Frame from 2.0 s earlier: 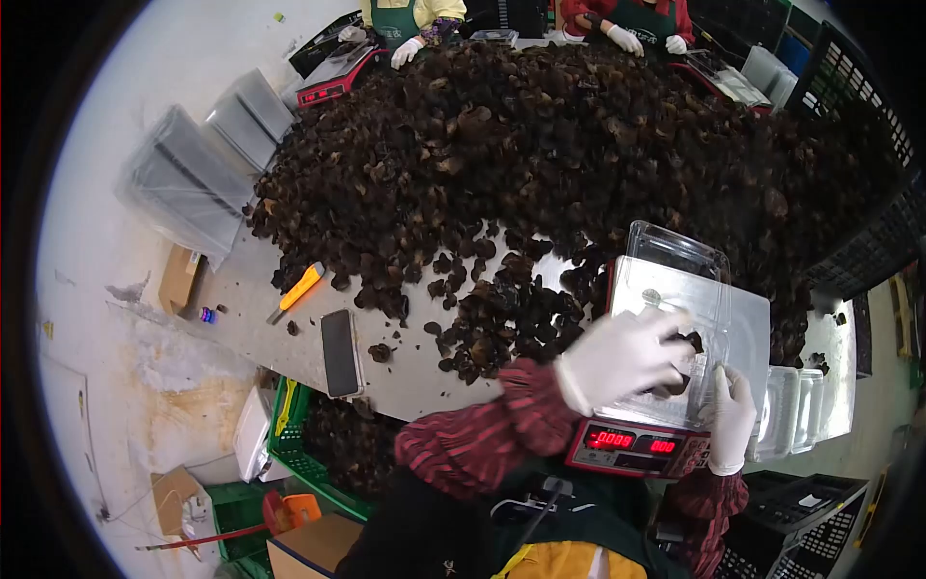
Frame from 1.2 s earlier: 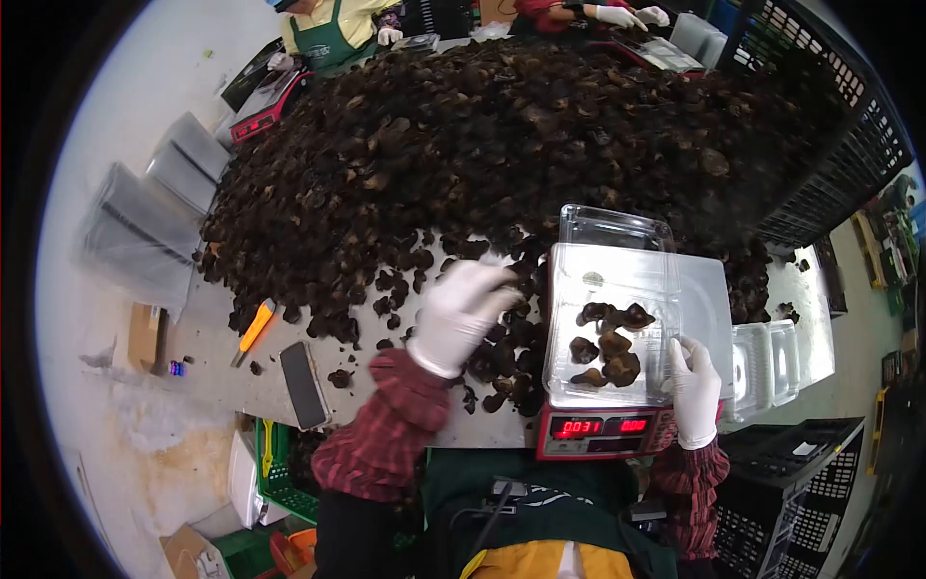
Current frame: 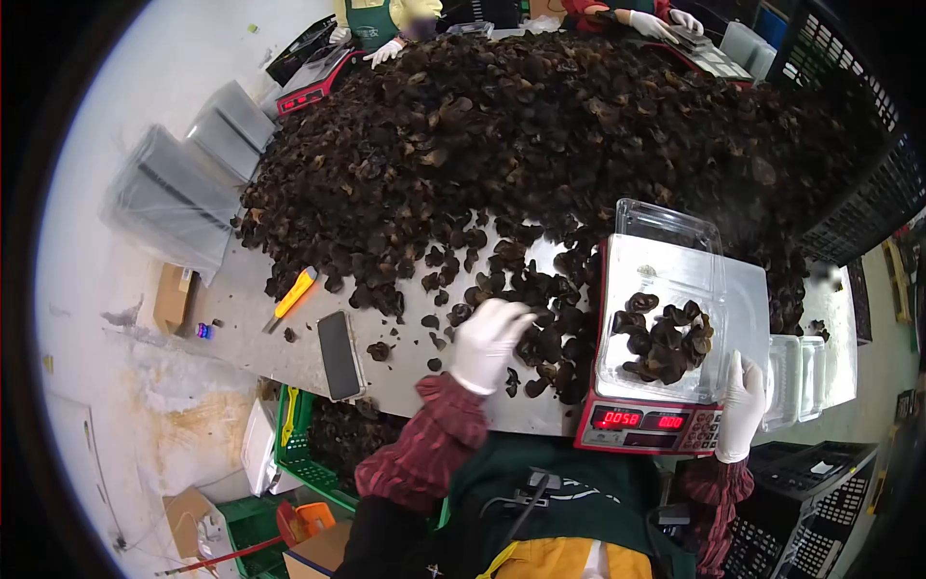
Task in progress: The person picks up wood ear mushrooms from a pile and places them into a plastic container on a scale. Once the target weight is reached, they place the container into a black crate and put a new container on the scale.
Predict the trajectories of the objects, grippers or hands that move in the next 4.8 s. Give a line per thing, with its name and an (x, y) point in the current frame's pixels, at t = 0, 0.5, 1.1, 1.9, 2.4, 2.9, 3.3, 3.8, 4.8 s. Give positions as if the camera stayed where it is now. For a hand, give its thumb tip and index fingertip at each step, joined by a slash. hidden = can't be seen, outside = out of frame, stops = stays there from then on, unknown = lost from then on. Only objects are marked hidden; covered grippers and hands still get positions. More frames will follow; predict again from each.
left hand: (532, 320)/(529, 314) (683, 321)/(682, 314) (687, 336)/(689, 329) (377, 432)/(374, 414) (558, 410)/(572, 393) (524, 357)/(520, 350) (684, 357)/(688, 329) (453, 295)/(468, 277) (648, 352)/(681, 299)
right hand: (737, 358)/(736, 356) (725, 354)/(727, 350) (752, 351)/(751, 347) (680, 373)/(694, 380) (690, 342)/(676, 327) (722, 368)/(722, 360) (716, 354)/(714, 350) (745, 357)/(735, 358) (720, 354)/(725, 348)

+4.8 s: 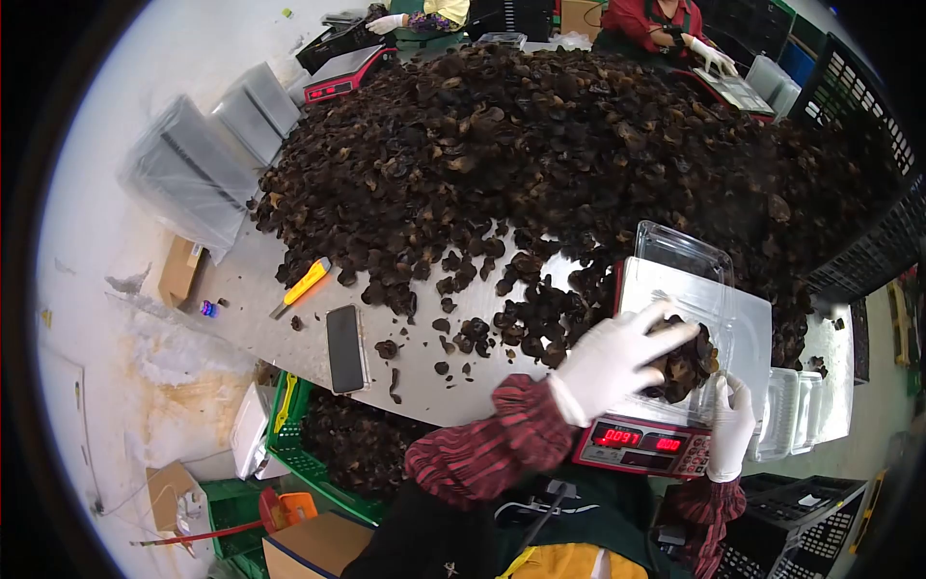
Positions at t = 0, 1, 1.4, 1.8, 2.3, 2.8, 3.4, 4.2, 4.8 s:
left hand: (656, 373)/(692, 325) (512, 280)/(510, 275) (663, 350)/(680, 336) (559, 305)/(571, 290) (528, 320)/(533, 310) (527, 300)/(535, 290) (624, 331)/(633, 309) (552, 303)/(559, 292) (680, 346)/(700, 313)
right hand: (722, 381)/(727, 376) (636, 405)/(666, 371) (624, 388)/(640, 391) (618, 377)/(643, 389) (656, 369)/(667, 386) (730, 364)/(745, 345) (747, 364)/(753, 345) (720, 386)/(730, 378) (723, 389)/(733, 381)

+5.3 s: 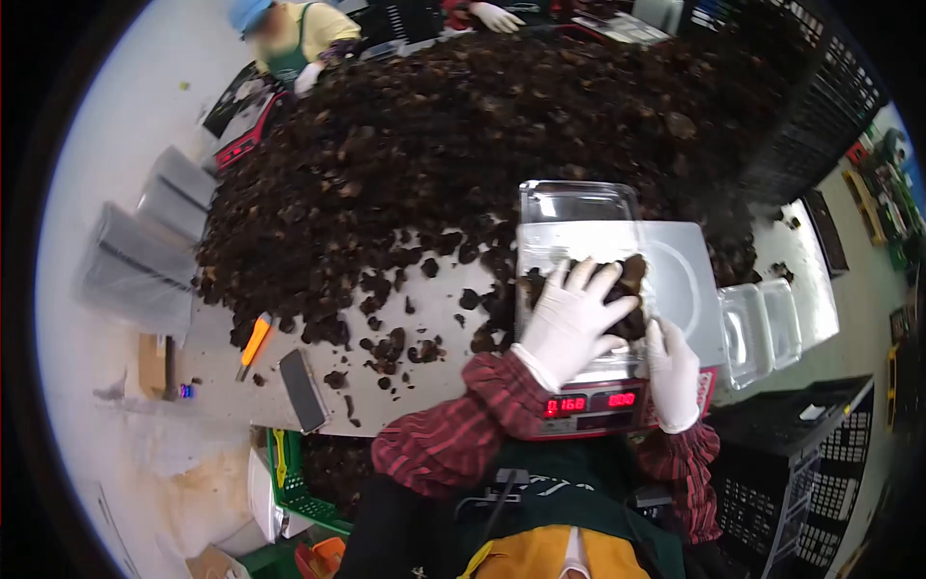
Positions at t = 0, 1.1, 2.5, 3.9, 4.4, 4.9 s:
clear plastic clamshell container: (582, 304) (583, 310) hidden (814, 492) stops
left hand: (617, 344)/(636, 297) (519, 362)/(511, 325) (468, 320)/(473, 306) (701, 249)/(708, 243) (536, 198)/(543, 188) (613, 167)/(618, 167)
right hand: (648, 331)/(651, 322) (641, 347)/(633, 323) (753, 370)/(763, 367) (714, 341)/(720, 350) stops

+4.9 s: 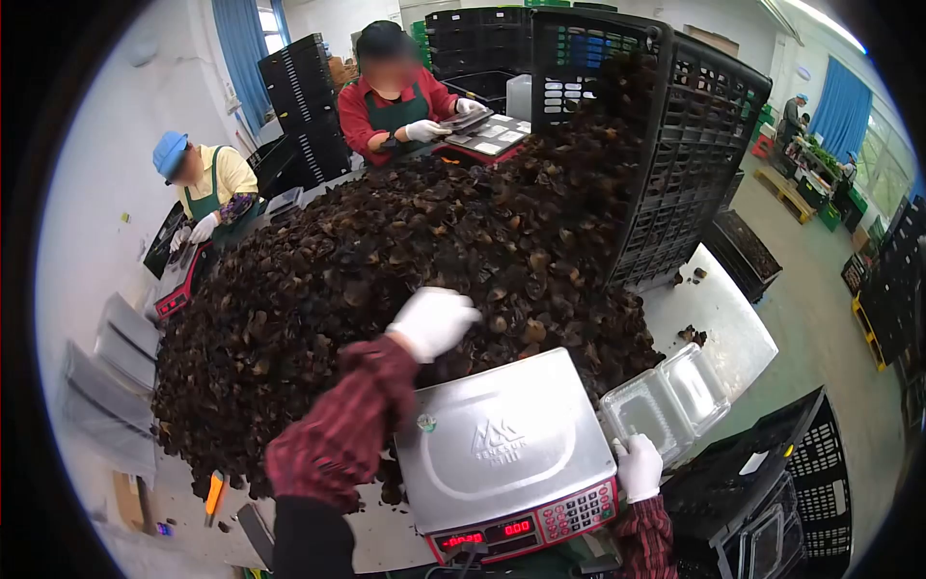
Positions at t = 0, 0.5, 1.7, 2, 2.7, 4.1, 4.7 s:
clear plastic clamshell container: (657, 410) (657, 410) (657, 410) (657, 410) (655, 425) (516, 440) (508, 445)
left hand: (462, 324)/(470, 320) (431, 378)/(444, 367) (286, 437)/(269, 413) (341, 494)/(332, 484) outside/(278, 569) (293, 479)/(286, 468) (271, 424)/(266, 415)
right hand: (615, 447)/(624, 452) (616, 448)/(626, 453) (624, 443)/(633, 443) (637, 450)/(636, 443) (660, 428)/(672, 442) (608, 446)/(613, 439) (613, 449)/(615, 448)

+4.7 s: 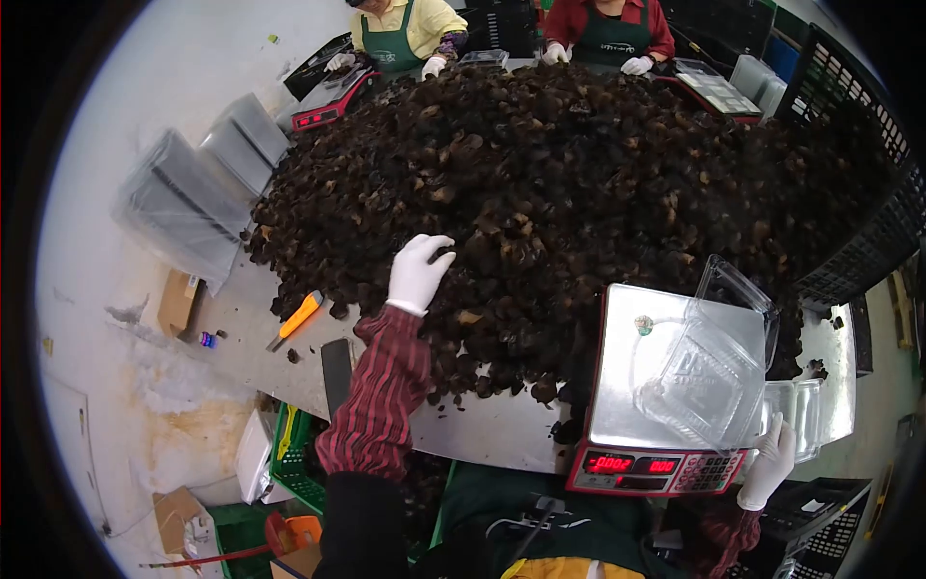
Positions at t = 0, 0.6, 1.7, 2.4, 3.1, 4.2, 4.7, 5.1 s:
clear plastic clamshell container: (706, 376) (692, 376) (671, 370) (669, 375) (660, 371) stops
handful of wood ear mushrooms: hidden (466, 321) (669, 408) (668, 411) (668, 411) hidden hidden hidden
left hand: (451, 256)/(449, 244) (442, 359)/(446, 333) (645, 398)/(659, 363) (508, 380)/(509, 345) (630, 392)/(643, 378) (376, 417)/(375, 404) (498, 396)/(502, 385) (487, 402)/(479, 364)
right hand: (776, 420)/(772, 421) (745, 407)/(747, 401) (719, 401)/(721, 393) (727, 404)/(731, 398) (713, 403)/(719, 395) (703, 373)/(707, 356) (704, 390)/(706, 391) (731, 380)/(734, 371)

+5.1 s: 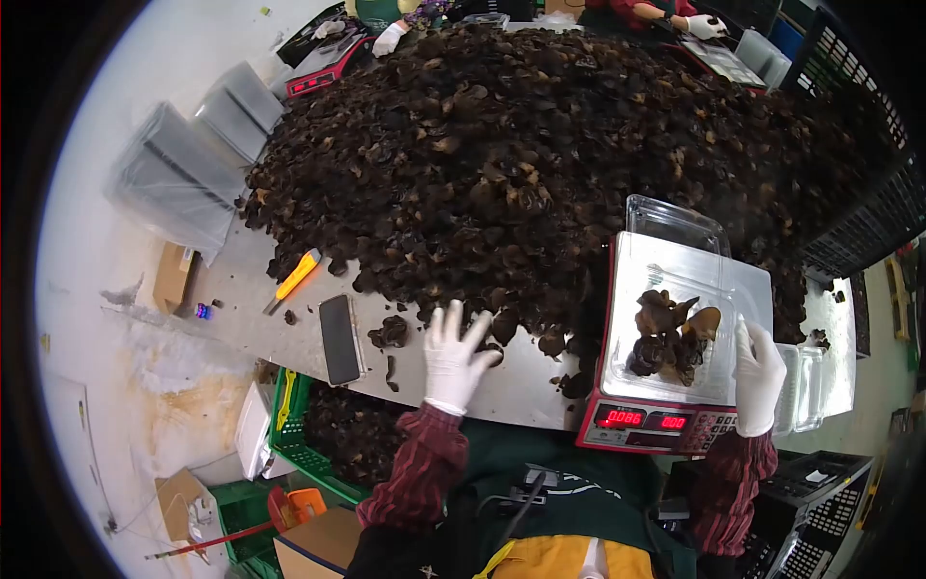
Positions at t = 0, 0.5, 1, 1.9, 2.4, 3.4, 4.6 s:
left hand: (493, 354)/(485, 313) (500, 269)/(504, 228) (556, 284)/(566, 275) (443, 356)/(448, 343) (467, 328)/(468, 306) (398, 372)/(397, 335) outside
right hand: (743, 332)/(746, 324) (752, 369)/(755, 355) (729, 362)/(731, 356) (544, 445)/(564, 435) (482, 369)/(500, 363) (497, 382)/(510, 387) (521, 437)/(536, 437)

